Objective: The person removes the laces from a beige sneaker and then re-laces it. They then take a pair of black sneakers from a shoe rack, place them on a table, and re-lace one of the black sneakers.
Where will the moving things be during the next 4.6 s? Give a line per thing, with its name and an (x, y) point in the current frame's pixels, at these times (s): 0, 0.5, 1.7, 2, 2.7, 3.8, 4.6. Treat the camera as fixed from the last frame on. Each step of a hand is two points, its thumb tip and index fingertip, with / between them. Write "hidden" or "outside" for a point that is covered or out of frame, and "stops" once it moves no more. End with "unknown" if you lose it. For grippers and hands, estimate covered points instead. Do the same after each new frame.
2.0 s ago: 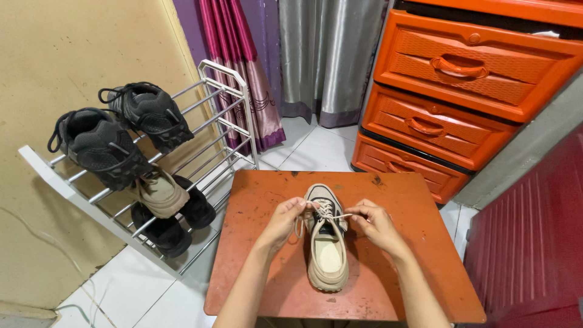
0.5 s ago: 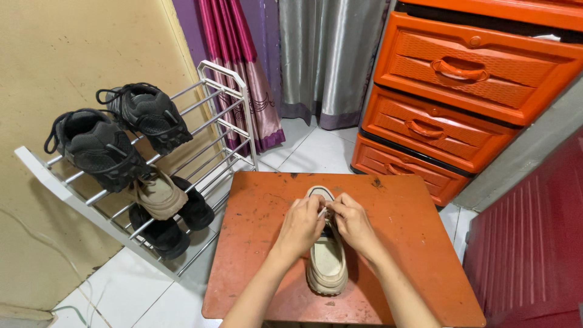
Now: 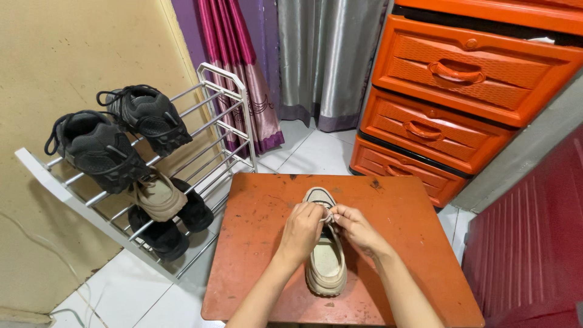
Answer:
beige sneaker: (325, 245) (326, 246) (326, 243) (326, 243) (325, 243) (319, 246) (255, 222)
beige shoelace: (327, 216) (326, 213) (324, 215) (322, 210) (323, 214) (319, 220) (254, 199)
left hand: (322, 219)/(322, 214) (329, 219)/(322, 215) (297, 203)/(311, 207) (297, 192)/(305, 208) (301, 193)/(304, 209) (316, 237)/(311, 227) (208, 210)/(195, 203)
right hand: (332, 216)/(326, 219) (333, 214)/(327, 215) (344, 210)/(340, 213) (340, 195)/(338, 206) (343, 198)/(342, 209) (326, 232)/(326, 226) (271, 202)/(266, 191)

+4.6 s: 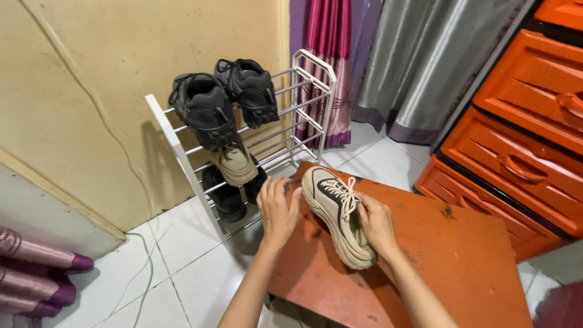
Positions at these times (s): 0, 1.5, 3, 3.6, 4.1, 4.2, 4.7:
beige sneaker: (337, 217) (274, 153) stops
black sneaker with tongue label: (225, 198) (225, 198) (231, 191) (238, 205) (241, 211) (241, 212) (241, 227)
black sneaker: (255, 185) (255, 185) (253, 191) (251, 197) (253, 200) (253, 201) (254, 205)
left hand: (299, 191)/(288, 181) (260, 164)/(244, 147) (236, 189)/(234, 187) (231, 189)/(226, 193) (236, 206)/(230, 213) (235, 208)/(229, 216) (224, 206)/(220, 212)
right hand: (359, 203)/(357, 190) (269, 124)/(270, 121) (259, 188)/(259, 183) (247, 190)/(249, 179) (242, 201)/(244, 191) (242, 202)/(244, 191) (246, 192)/(250, 182)

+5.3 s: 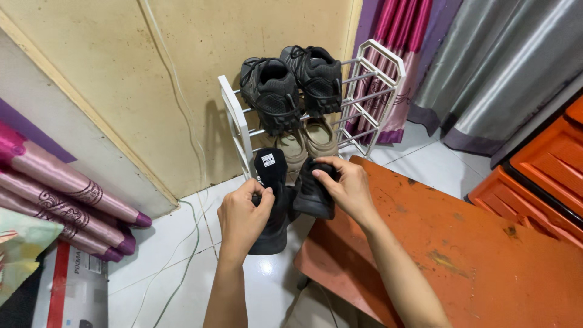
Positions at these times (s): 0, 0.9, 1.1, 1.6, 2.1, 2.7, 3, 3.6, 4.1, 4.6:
black sneaker with tongue label: (270, 202) (477, 221) (501, 233) (519, 251) (494, 253) (478, 248) (470, 245) (441, 238) (446, 237) (451, 239)
black sneaker: (315, 189) (529, 248) (547, 259) (555, 276) (577, 284) outside outside stops
left hand: (269, 188)/(263, 199) (485, 241)/(471, 248) (513, 260)/(497, 267) (544, 296)/(529, 289) (484, 235)/(478, 230) (481, 239)/(473, 227) (463, 225)/(460, 221) (440, 220)/(440, 207) (440, 229)/(455, 193) (462, 235)/(472, 214)
right hand: (316, 173)/(319, 161) (540, 259)/(558, 279) (542, 271)/(560, 293) (543, 297)/(566, 305) (572, 307)/outside outside (491, 240)/(492, 234) (449, 226)/(447, 230) (546, 225)/(545, 219) (535, 231)/(534, 228)

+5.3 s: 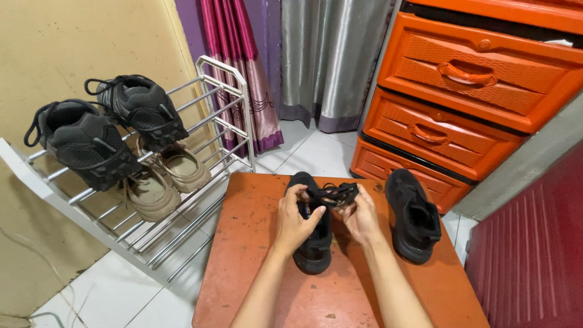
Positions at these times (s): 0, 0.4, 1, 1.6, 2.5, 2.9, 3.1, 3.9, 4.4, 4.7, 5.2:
black sneaker with tongue label: (312, 226) (310, 226) (310, 226) (310, 226) (311, 227) (316, 266) (316, 266) (318, 256) stops
black shoelace: (335, 194) (338, 194) (327, 191) (340, 201) (362, 209) (363, 215) (328, 222) (367, 210) stops
left hand: (322, 208)/(306, 188) (285, 187)/(292, 189) (315, 200)/(317, 205) (217, 187)/(227, 185) (293, 194)/(296, 190) (309, 210)/(300, 194) (299, 203)/(290, 189) (298, 220)/(297, 216) (299, 227)/(299, 219) stops
right hand: (352, 188)/(348, 189) (358, 186)/(357, 181) (323, 210)/(318, 195) (378, 185)/(374, 186) (326, 215)/(322, 201) (314, 213)/(308, 200) (320, 201)/(318, 196) (315, 224)/(315, 219) (320, 226)/(320, 225) (320, 226)/(321, 224) (313, 226)/(313, 227)

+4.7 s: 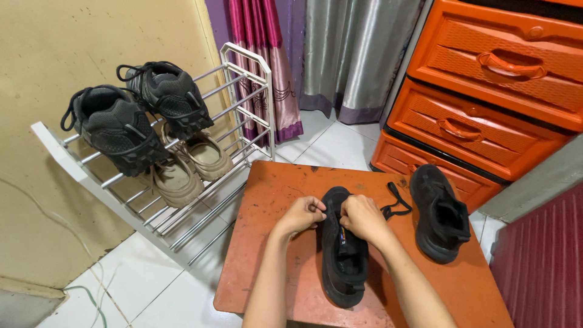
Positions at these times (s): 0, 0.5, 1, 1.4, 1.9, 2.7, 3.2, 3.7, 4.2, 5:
black sneaker with tongue label: (343, 247) (343, 248) (343, 247) (342, 247) (341, 246) (339, 244) (318, 228) (331, 233) stops
black shoelace: (395, 203) (394, 205) (393, 204) (385, 207) (383, 211) (298, 202) (362, 209) (369, 213) (369, 211) (372, 193)
left hand: (324, 217)/(323, 210) (326, 218)/(327, 211) (328, 210)/(328, 210) (277, 178)/(279, 177) (305, 182)/(302, 175) (270, 180)/(275, 182) (284, 184)/(274, 189) (327, 200)/(320, 189) (338, 181)/(337, 178) (348, 164)/(350, 159)
right hand: (345, 217)/(346, 216) (337, 217)/(337, 218) (337, 215)/(336, 217) (337, 218)/(339, 219) (337, 209)/(340, 215) (345, 206)/(344, 211) (369, 188)/(367, 188) (376, 189)/(373, 184) (369, 184)/(366, 178) (373, 166)/(368, 157)

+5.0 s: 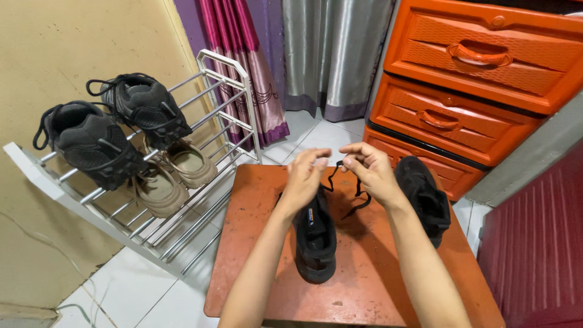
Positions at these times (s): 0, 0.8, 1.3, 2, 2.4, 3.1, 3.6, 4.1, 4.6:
black shoelace: (348, 187) (299, 162) (260, 192) (257, 195) (256, 193) (262, 193) (263, 193) (262, 192) (258, 191)
left hand: (323, 160)/(325, 155) (220, 156)/(229, 164) (308, 176)/(310, 161) (313, 178)/(317, 172) (307, 189)/(305, 183) (316, 199)/(313, 197) (316, 199)/(313, 198) (317, 200)/(313, 198) (315, 198)/(306, 189)
right hand: (346, 160)/(342, 152) (383, 163)/(383, 154) (326, 175)/(325, 168) (320, 174)/(319, 168) (312, 208)/(320, 196) (332, 200)/(322, 197) (330, 200)/(322, 197) (330, 194)/(323, 196) (338, 184)/(337, 189)

